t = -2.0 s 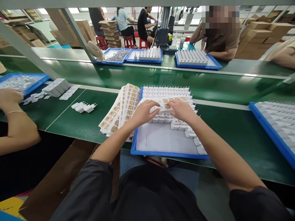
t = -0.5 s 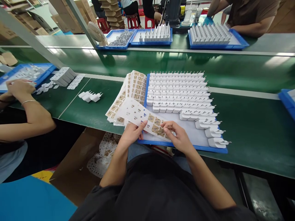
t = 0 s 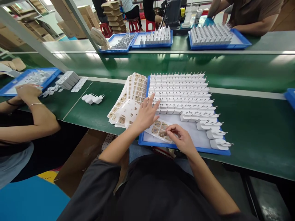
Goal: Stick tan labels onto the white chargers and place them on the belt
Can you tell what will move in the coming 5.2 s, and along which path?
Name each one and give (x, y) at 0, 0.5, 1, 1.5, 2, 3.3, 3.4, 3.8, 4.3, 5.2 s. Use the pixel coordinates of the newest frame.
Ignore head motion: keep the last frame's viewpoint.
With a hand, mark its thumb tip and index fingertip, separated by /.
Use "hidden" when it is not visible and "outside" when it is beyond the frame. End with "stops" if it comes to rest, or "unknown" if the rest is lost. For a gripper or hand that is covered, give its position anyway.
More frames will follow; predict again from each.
white charger: (156, 110) (158, 117) (160, 127) (158, 130) (159, 131) (157, 127) (156, 128) (156, 130) (158, 132) (150, 125)
tan label: (164, 131) (164, 129) (162, 136) (161, 130) (161, 130) (157, 129) (156, 131) (157, 133) (158, 134) (172, 127)
left hand: (156, 114)/(159, 101) (158, 121)/(151, 114) (159, 133)/(159, 122) (162, 136)/(160, 125) (162, 136)/(161, 126) (158, 135)/(155, 127) (158, 135)/(154, 128) (158, 134)/(157, 130) (161, 138)/(158, 130) (155, 129)/(148, 120)
right hand: (167, 130)/(166, 132) (168, 130)/(168, 131) (166, 133)/(167, 134) (166, 126)/(168, 127) (165, 126)/(167, 127) (156, 132)/(158, 126) (158, 129)/(158, 126) (159, 127)/(159, 127) (162, 128)/(161, 128) (175, 128)/(171, 127)

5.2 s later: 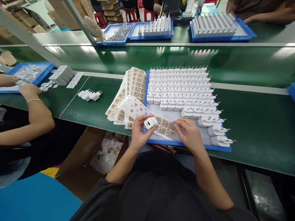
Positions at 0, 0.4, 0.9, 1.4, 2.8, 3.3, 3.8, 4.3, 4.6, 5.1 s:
partly used label sheet: (146, 116) (146, 116) (146, 116) (147, 118) (150, 121) (147, 114) stops
white charger: (150, 123) (152, 124) (99, 100) stops
white charger: (164, 107) (164, 107) (164, 107) (164, 107) (164, 107) (165, 106) (163, 113) (164, 122) stops
tan label: hidden hidden hidden hidden (157, 120) (175, 122) (170, 125) (170, 130) (169, 125) (167, 123)
left hand: (155, 127)/(148, 118) (154, 130)/(147, 120) (104, 99)/(94, 99) (130, 113)/(128, 118) (152, 108)/(149, 113) (164, 109)/(167, 101) (163, 115)/(156, 109) (166, 130)/(164, 119) stops
right hand: (176, 125)/(171, 124) (161, 129)/(158, 120) (170, 123)/(167, 119) (163, 122)/(163, 119) (159, 118)/(157, 119) (180, 119)/(178, 120) (176, 124)/(175, 124) (172, 126)/(173, 126) (173, 121)/(173, 122) (172, 119)/(174, 120)

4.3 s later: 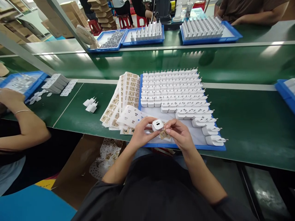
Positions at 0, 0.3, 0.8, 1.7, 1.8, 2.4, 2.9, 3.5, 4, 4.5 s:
white charger: (157, 125) (158, 126) (158, 126) (158, 125) (158, 125) (155, 126) (155, 126) (155, 123) (151, 121) (86, 106)
tan label: (163, 133) (162, 128) (161, 126) (159, 125) (158, 126) (155, 128) (155, 127) (156, 127) (174, 130) hidden
left hand: (160, 132)/(158, 121) (160, 132)/(159, 121) (159, 131)/(157, 121) (159, 131)/(157, 121) (158, 131)/(156, 122) (156, 131)/(151, 126) (156, 131)/(149, 127) (156, 130)/(150, 122) (153, 126)/(148, 117) (95, 104)/(82, 105)
right hand: (165, 129)/(166, 129) (165, 123)/(167, 124) (165, 121)/(167, 122) (161, 121)/(164, 121) (160, 121)/(164, 120) (158, 123)/(157, 121) (157, 126)/(155, 121) (161, 128)/(159, 128) (178, 125)/(176, 124) (172, 125)/(168, 123)

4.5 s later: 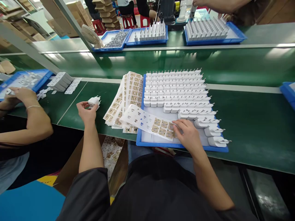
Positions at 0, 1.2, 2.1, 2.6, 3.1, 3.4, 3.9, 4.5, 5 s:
partly used label sheet: (147, 122) (147, 122) (146, 127) (147, 127) (148, 130) (148, 128) (147, 128) (142, 119) (142, 119)
white charger: (167, 109) (167, 109) (167, 109) (167, 109) (167, 109) (167, 109) (167, 109) (169, 108) (166, 121)
tan label: hidden hidden hidden hidden hidden (157, 121) (159, 122) (167, 128) (170, 130)
left hand: (99, 103)/(86, 103) (103, 107)/(94, 96) (153, 118)/(156, 114) (151, 120)/(154, 117) (151, 124)/(155, 117) (155, 119)/(153, 121) (153, 116)/(152, 119) (169, 112)/(171, 105) (163, 120)/(162, 113)
right hand: (175, 126)/(171, 123) (170, 126)/(168, 125) (161, 122)/(160, 121) (160, 123)/(155, 120) (160, 124)/(157, 119) (159, 123)/(155, 121) (160, 123)/(158, 125) (171, 126)/(171, 127) (174, 128)/(175, 127)

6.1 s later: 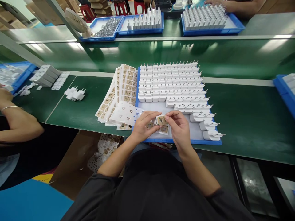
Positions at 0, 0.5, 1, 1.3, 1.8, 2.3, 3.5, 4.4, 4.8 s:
white charger: (159, 120) (159, 120) (156, 119) (154, 117) (154, 120) (155, 120) (71, 99) hidden hidden
tan label: (161, 120) (160, 120) (156, 119) (154, 117) (153, 121) (155, 121) (171, 119) hidden hidden
left hand: (163, 126)/(163, 114) (162, 126)/(163, 113) (160, 124)/(159, 113) (155, 122)/(154, 112) (156, 122)/(156, 114) (157, 123)/(156, 116) (77, 102)/(67, 99) (89, 96)/(84, 94) (91, 95)/(82, 90)
right hand: (166, 116)/(168, 116) (163, 115)/(166, 116) (159, 115)/(162, 113) (152, 122)/(157, 113) (157, 116)/(157, 114) (159, 118)/(158, 115) (173, 118)/(171, 116) (167, 121)/(164, 121) (169, 121)/(166, 121)

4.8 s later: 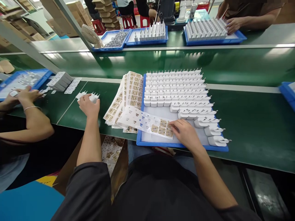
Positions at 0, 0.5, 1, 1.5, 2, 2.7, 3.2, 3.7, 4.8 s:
partly used label sheet: (147, 123) (148, 129) (146, 128) (144, 127) (146, 128) (147, 127) (139, 121) stops
white charger: (174, 109) (174, 109) (174, 109) (174, 109) (174, 109) (174, 109) (176, 108) (160, 117) (163, 126)
tan label: hidden hidden (159, 123) (157, 121) (159, 125) (165, 125) (168, 124) (167, 127) (164, 126)
left hand: (100, 100)/(92, 95) (158, 122)/(161, 115) (153, 122)/(155, 116) (154, 120)/(155, 119) (159, 122)/(161, 116) (157, 120)/(159, 117) (174, 111)/(176, 105) (164, 121)/(159, 111) (166, 131)/(164, 120)
right hand: (173, 126)/(171, 125) (167, 123)/(163, 120) (170, 124)/(163, 123) (161, 123)/(156, 121) (160, 123)/(158, 125) (168, 123)/(167, 125) (172, 123)/(172, 124) (172, 126)/(173, 126) (169, 121)/(171, 122)

